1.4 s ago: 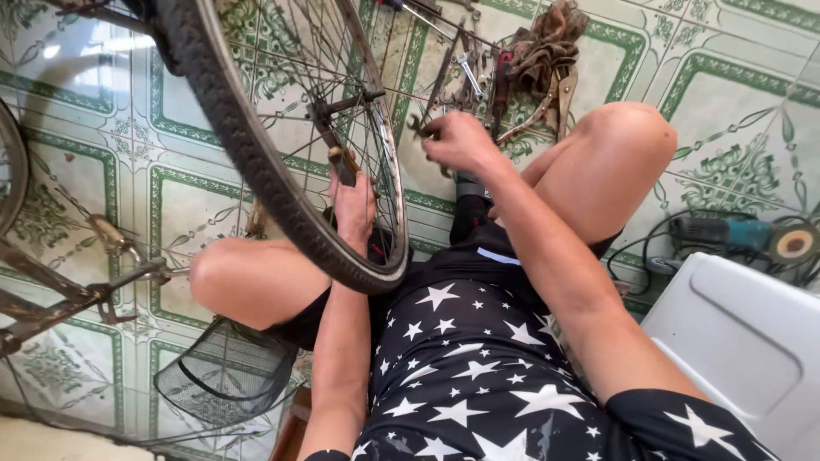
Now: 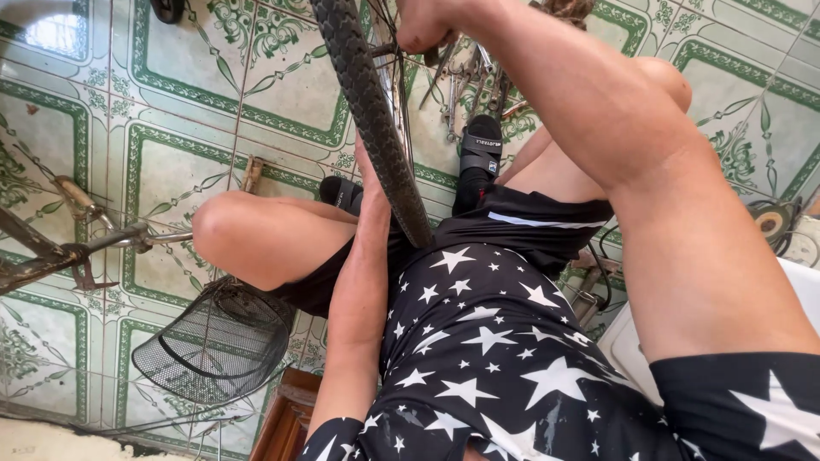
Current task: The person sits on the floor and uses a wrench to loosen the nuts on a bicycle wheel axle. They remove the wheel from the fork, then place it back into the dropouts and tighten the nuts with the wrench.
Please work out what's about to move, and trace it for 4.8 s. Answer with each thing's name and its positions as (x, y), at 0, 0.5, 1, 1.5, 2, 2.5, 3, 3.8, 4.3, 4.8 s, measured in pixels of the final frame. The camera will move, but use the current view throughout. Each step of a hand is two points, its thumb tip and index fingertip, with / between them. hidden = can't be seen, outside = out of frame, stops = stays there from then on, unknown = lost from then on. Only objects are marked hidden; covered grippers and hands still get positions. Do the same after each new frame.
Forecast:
small dark metal wrench: hidden (423, 64) (414, 61) (416, 63) (442, 77) (422, 54) (418, 43) (426, 29) (418, 15) hidden
left hand: (375, 122)/(385, 122) (385, 133)/(388, 123) (385, 133)/(375, 114) (387, 131)/(377, 110) (386, 143)/(385, 139) (385, 130)/(387, 141) (375, 122)/(383, 120) (376, 118)/(385, 107) (384, 122)/(393, 121) (382, 125)/(386, 137)
right hand: (422, 43)/(433, 49) (424, 79)/(422, 73) (417, 75)/(411, 51) (410, 62)/(409, 56) (438, 85)/(436, 74) (433, 64)/(439, 73) (428, 54)/(436, 55) (423, 33)/(431, 34) (431, 44)/(434, 43) (436, 92)/(426, 53)

